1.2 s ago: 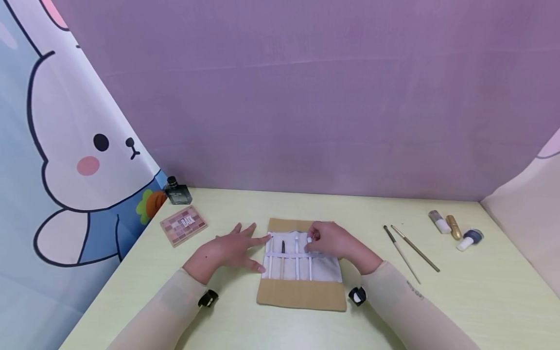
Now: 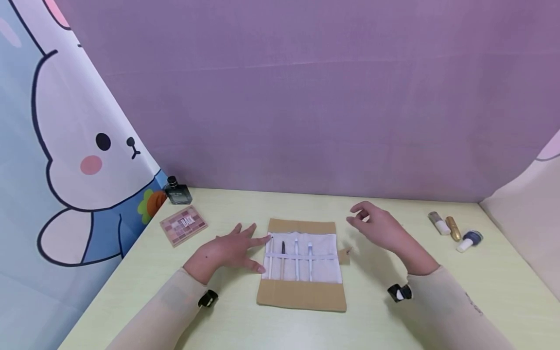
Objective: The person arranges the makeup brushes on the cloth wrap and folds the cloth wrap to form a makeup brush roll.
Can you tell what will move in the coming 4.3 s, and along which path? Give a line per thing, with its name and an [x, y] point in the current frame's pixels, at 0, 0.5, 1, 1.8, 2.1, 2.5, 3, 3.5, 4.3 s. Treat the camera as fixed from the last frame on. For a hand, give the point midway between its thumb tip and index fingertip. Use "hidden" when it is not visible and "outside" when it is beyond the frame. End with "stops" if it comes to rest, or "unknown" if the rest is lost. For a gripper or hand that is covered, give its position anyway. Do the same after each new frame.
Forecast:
pale pink makeup brush with dark tip: [401, 258] [401, 258] [396, 246] [394, 248] [394, 248] [387, 247] [354, 235] [333, 224] [324, 227]
right hand: [347, 216] [378, 222] [391, 232] [389, 241] [388, 241] [379, 236] [350, 217] [335, 208] [324, 209]

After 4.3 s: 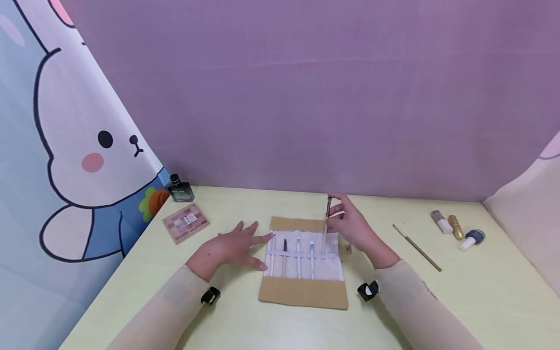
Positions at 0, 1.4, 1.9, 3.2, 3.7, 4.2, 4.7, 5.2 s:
pale pink makeup brush with dark tip: [326, 226] [323, 255] stops
thin gold-handled makeup brush: [418, 248] [418, 248] [418, 248] [418, 248] [417, 248] [417, 249] [415, 252] [393, 242]
right hand: [326, 207] [319, 238] [318, 245] [393, 224] [401, 232] [401, 234] [399, 236] [381, 224]

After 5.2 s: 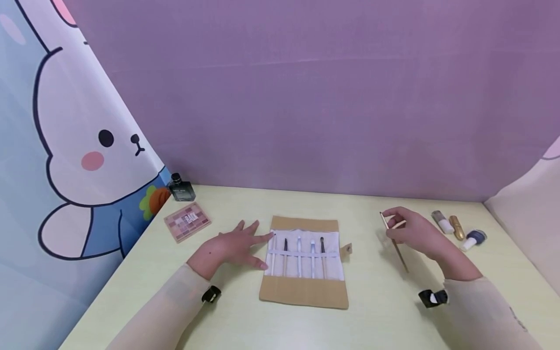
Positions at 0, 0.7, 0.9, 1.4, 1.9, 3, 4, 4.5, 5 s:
thin gold-handled makeup brush: [395, 243] [349, 220] [342, 220] [335, 228] [333, 240] [334, 257] [315, 230] stops
right hand: [382, 224] [350, 202] [342, 203] [333, 208] [329, 220] [326, 241] [321, 226] [320, 230] [318, 234]

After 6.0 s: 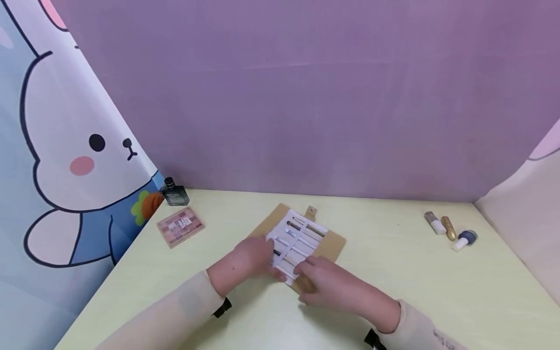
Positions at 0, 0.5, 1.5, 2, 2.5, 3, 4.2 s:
left hand: [273, 265] [273, 276] [258, 283] [255, 270] [258, 256] [265, 248] [271, 260]
right hand: [296, 287] [302, 290] [324, 278] [326, 270] [329, 261] [328, 252] [327, 257]

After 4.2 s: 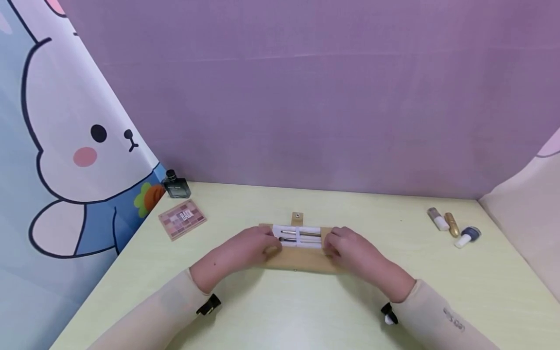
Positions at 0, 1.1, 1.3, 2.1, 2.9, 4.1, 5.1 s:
left hand: [272, 254] [265, 261] [264, 260] [271, 241] [274, 241] [287, 236] [287, 247]
right hand: [329, 252] [324, 264] [324, 262] [323, 245] [318, 239] [299, 236] [302, 246]

